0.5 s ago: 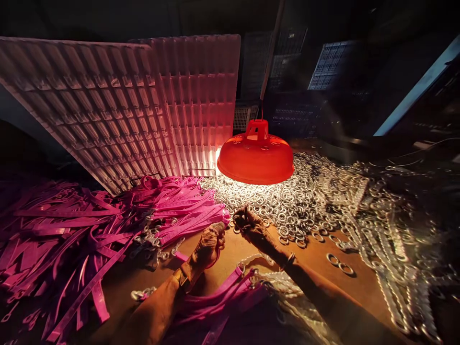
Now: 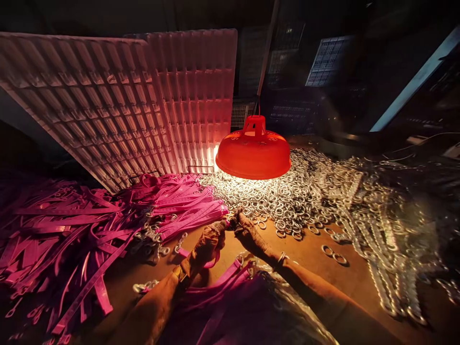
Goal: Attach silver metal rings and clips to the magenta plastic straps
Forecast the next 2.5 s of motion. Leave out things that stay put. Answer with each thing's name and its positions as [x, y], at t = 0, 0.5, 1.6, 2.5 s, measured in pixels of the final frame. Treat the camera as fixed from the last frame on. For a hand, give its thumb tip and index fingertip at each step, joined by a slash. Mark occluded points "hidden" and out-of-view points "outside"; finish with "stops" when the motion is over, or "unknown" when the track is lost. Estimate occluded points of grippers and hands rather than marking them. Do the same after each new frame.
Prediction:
magenta plastic strap: [195, 259] [189, 263] [186, 333] [188, 279]
silver metal ring: [230, 218] [227, 224] [250, 330] [241, 264]
left hand: [228, 221]/[220, 231] [231, 234]/[229, 244] outside [204, 273]/[195, 285]
right hand: [233, 221]/[233, 223] [226, 223]/[232, 229] outside [244, 263]/[248, 263]

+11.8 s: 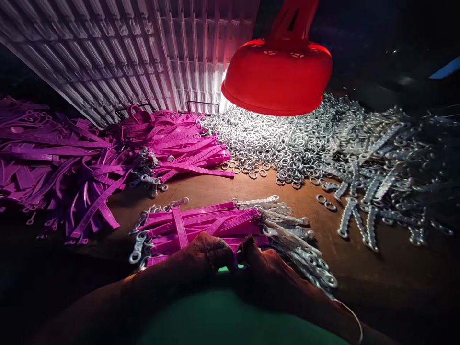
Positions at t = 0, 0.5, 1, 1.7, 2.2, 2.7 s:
magenta plastic strap: [183, 241] [182, 246] [182, 242] [181, 245] [191, 242] [198, 212]
silver metal ring: [239, 255] [235, 252] [238, 252] [232, 250] [233, 223] [234, 201]
left hand: [239, 250]/[230, 271] [233, 255]/[224, 272] [237, 254]/[221, 273] [239, 259]/[225, 276] [222, 244]/[213, 254] [190, 211]/[189, 213]
right hand: [238, 258]/[239, 269] [233, 275]/[230, 259] [240, 253]/[241, 268] [247, 277]/[229, 267] [240, 257]/[235, 257] [239, 205]/[238, 203]

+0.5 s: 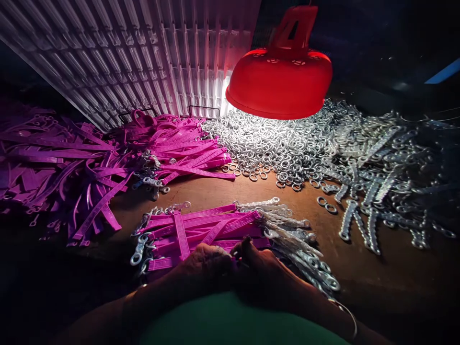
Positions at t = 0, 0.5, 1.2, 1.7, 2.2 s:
magenta plastic strap: [184, 247] [184, 244] [183, 246] [193, 244] [200, 214]
silver metal ring: [236, 254] [239, 254] [233, 252] [234, 225] [235, 203]
left hand: [235, 256]/[225, 274] [239, 255]/[223, 275] [241, 260]/[227, 278] [224, 245]/[214, 255] [192, 213]/[190, 215]
right hand: [235, 276]/[232, 261] [241, 255]/[243, 270] [248, 279]/[230, 270] [241, 259]/[237, 259] [240, 207]/[239, 205]

